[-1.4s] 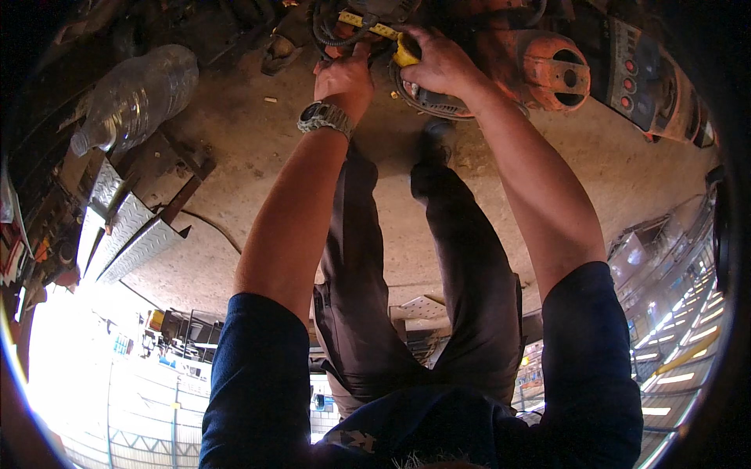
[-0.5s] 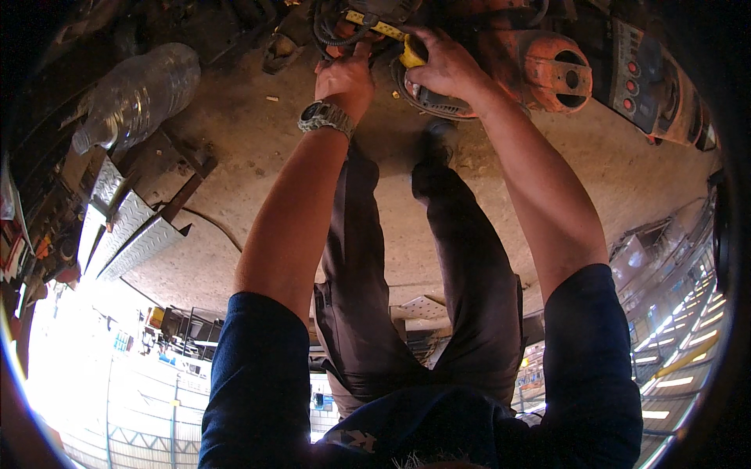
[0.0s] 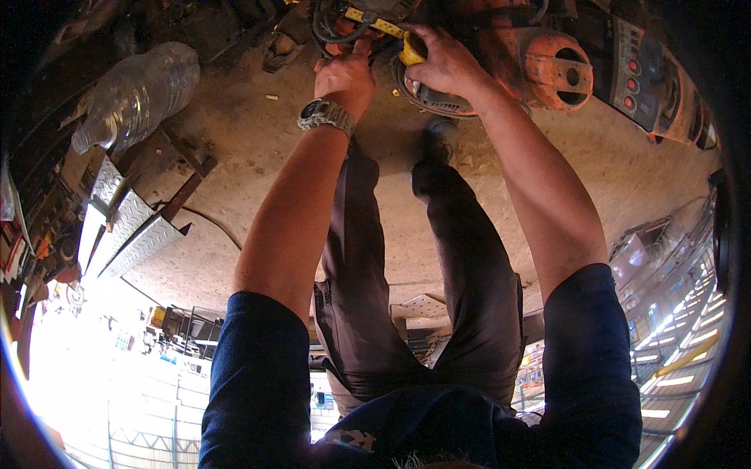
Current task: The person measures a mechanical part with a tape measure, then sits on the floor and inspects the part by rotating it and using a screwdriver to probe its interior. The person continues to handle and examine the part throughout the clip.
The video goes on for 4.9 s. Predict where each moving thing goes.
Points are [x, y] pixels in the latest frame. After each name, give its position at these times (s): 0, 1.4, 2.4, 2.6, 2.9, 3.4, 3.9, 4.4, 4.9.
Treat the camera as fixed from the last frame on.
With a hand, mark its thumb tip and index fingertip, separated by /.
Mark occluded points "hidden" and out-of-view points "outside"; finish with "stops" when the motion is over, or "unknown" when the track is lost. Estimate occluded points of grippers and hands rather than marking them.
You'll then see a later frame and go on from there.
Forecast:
yellow tape measure: [411, 50] [410, 50] [414, 50] [440, 93] [502, 234] [564, 308] [595, 280] [606, 274] [248, 368]
left hand: [362, 65]/[368, 36] [362, 65]/[368, 39] [360, 67]/[367, 37] [361, 72]/[360, 32] [334, 164]/[314, 130] [285, 311]/[268, 295] [307, 325]/[294, 308] [329, 339]/[324, 329] [260, 357]/[259, 349]
right hand: [410, 73]/[409, 25] [406, 71]/[412, 25] [408, 70]/[409, 24] [435, 113]/[439, 62] [493, 251]/[509, 217] [551, 321]/[573, 294] [582, 298]/[598, 265] [594, 296]/[619, 248] [278, 393]/[211, 332]

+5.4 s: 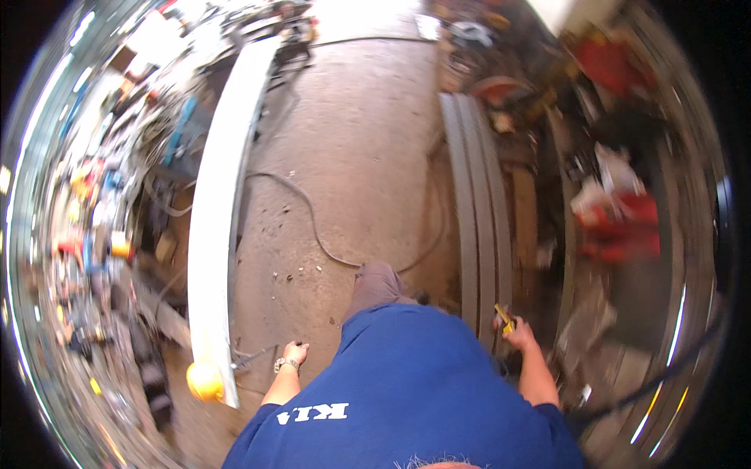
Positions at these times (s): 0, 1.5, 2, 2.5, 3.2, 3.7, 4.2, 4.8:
yellow tape measure: [508, 327] [434, 19] outside outside outside outside outside outside
left hand: [308, 344]/[302, 343] [322, 66]/[314, 75] outside [336, 2]/[332, 7] outside outside outside outside
right hand: [501, 338]/[515, 318] [432, 17]/[436, 16] [441, 10]/[449, 13] outside outside outside outside outside

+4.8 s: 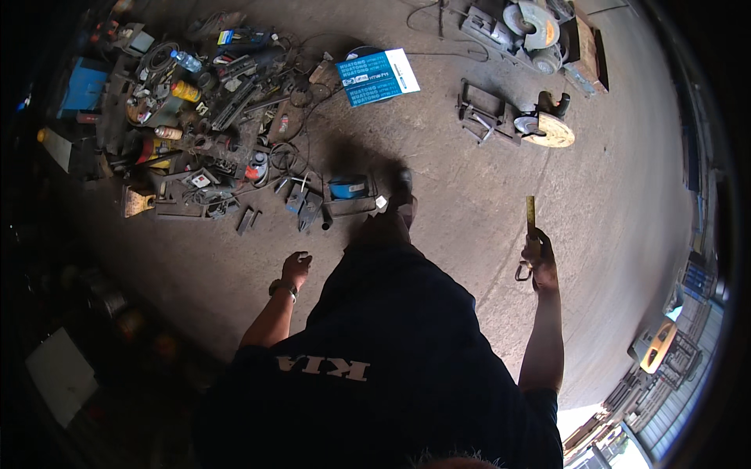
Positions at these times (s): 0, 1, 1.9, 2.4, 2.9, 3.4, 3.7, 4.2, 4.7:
yellow tape measure: [533, 238] [425, 120] [391, 142] [387, 159] [390, 166] [387, 160] [374, 136] [324, 83] [331, 47]
left hand: [316, 254]/[313, 250] [408, 94]/[417, 92] [383, 115]/[394, 115] [376, 130]/[390, 132] [368, 142]/[381, 142] [357, 146]/[372, 140] [346, 125]/[358, 117] [306, 74]/[316, 73] [312, 45]/[321, 48]
right hand: [522, 256]/[533, 233] [595, 203]/[592, 205] [591, 225]/[588, 229] [565, 304]/[557, 301] [635, 191]/[626, 191] [569, 65]/[570, 71] [532, 35]/[535, 38] outside [330, 8]/[325, 10]

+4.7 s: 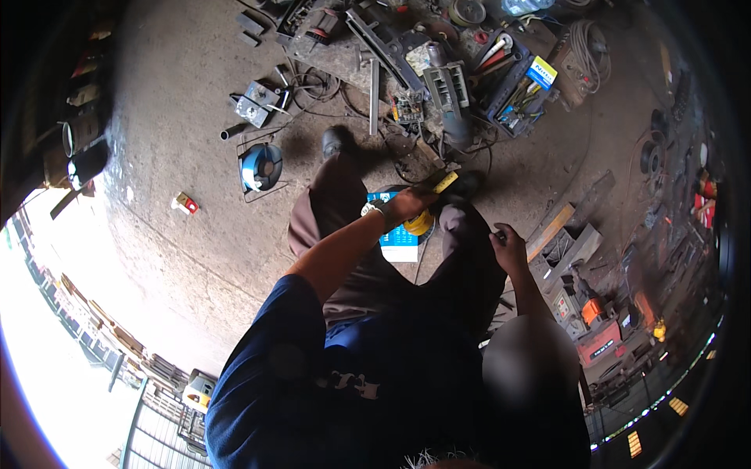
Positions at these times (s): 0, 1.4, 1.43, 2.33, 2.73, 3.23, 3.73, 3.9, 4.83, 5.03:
yellow tape measure: [419, 222] [453, 188] [453, 186] [459, 173] [454, 169] [459, 165] [454, 166] [462, 167] [482, 133] [476, 128]
grey drill motor assembly with toothed rack: [447, 91] [447, 91] [447, 91] [447, 91] [447, 91] [447, 91] [447, 91] [447, 91] [447, 91] [443, 65]
left hand: [436, 198]/[432, 199] [465, 176]/[467, 173] [463, 170]/[465, 168] [461, 154]/[473, 152] [455, 146]/[466, 142] [458, 143]/[469, 141] [445, 130]/[456, 128] [451, 130]/[463, 128] [404, 20]/[437, 25] [406, 17]/[442, 23]
right hand: [488, 239]/[492, 227] [447, 203]/[445, 185] [446, 201]/[444, 182] [454, 173]/[460, 142] [449, 165]/[450, 139] [456, 155]/[457, 133] [450, 149]/[450, 132] [458, 148]/[457, 136] [487, 115]/[478, 110] [483, 108]/[472, 104]

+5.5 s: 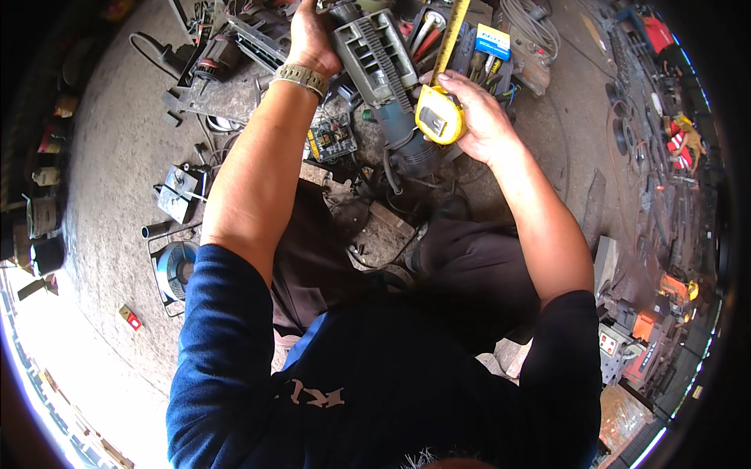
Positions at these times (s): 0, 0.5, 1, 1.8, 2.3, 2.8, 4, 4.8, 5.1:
yellow tape measure: [439, 115] [473, 154] [482, 178] [580, 85] [572, 81] [571, 86] stops
grey drill motor assembly with toothed rack: [378, 66] [414, 93] [436, 111] [427, 129] [423, 133] [428, 136] [427, 132] [423, 129] [420, 129]
left hand: outside outside [400, 30]/[420, 23] [427, 35]/[443, 38] [431, 43]/[430, 40] [442, 55]/[435, 46] [447, 59]/[432, 51] [448, 55]/[434, 49] [448, 51]/[433, 42]
right hand: [443, 77]/[425, 77] [488, 115]/[464, 111] [490, 143]/[470, 140] [569, 79]/[568, 68] [560, 75]/[556, 61] [560, 81]/[555, 65] stops

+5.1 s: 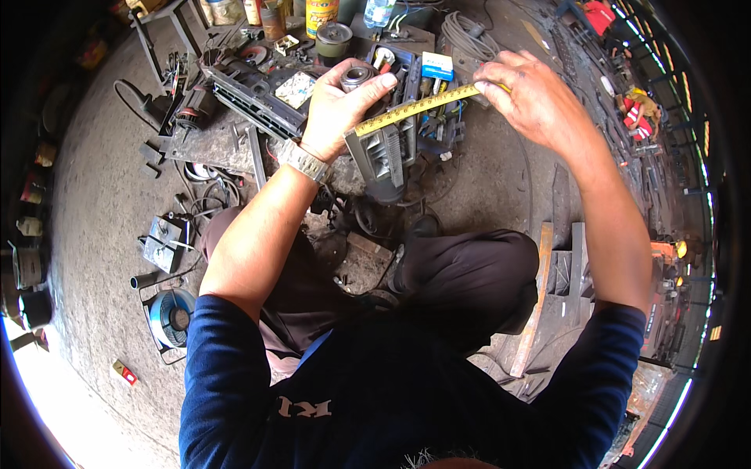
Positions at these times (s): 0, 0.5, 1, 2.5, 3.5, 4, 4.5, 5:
yellow tape measure: [498, 88] [495, 88] [484, 87] [484, 144] [484, 151] [486, 151] [493, 155] [501, 155]
grey drill motor assembly with toothed rack: [379, 147] [379, 148] [378, 147] [336, 126] [363, 136] [385, 136] [377, 134] [360, 115]
left hand: [394, 81]/[382, 76] [394, 82]/[384, 77] [385, 82]/[378, 74] [305, 61]/[315, 65] [378, 72]/[365, 78] [418, 82]/[391, 79] [412, 77]/[378, 60] [372, 61]/[353, 45]
right hand: [484, 86]/[483, 75] [482, 87]/[480, 77] [477, 84]/[476, 73] [491, 117]/[479, 117] [485, 124]/[477, 125] [485, 124]/[479, 125] [495, 128]/[490, 127] [503, 128]/[497, 127]

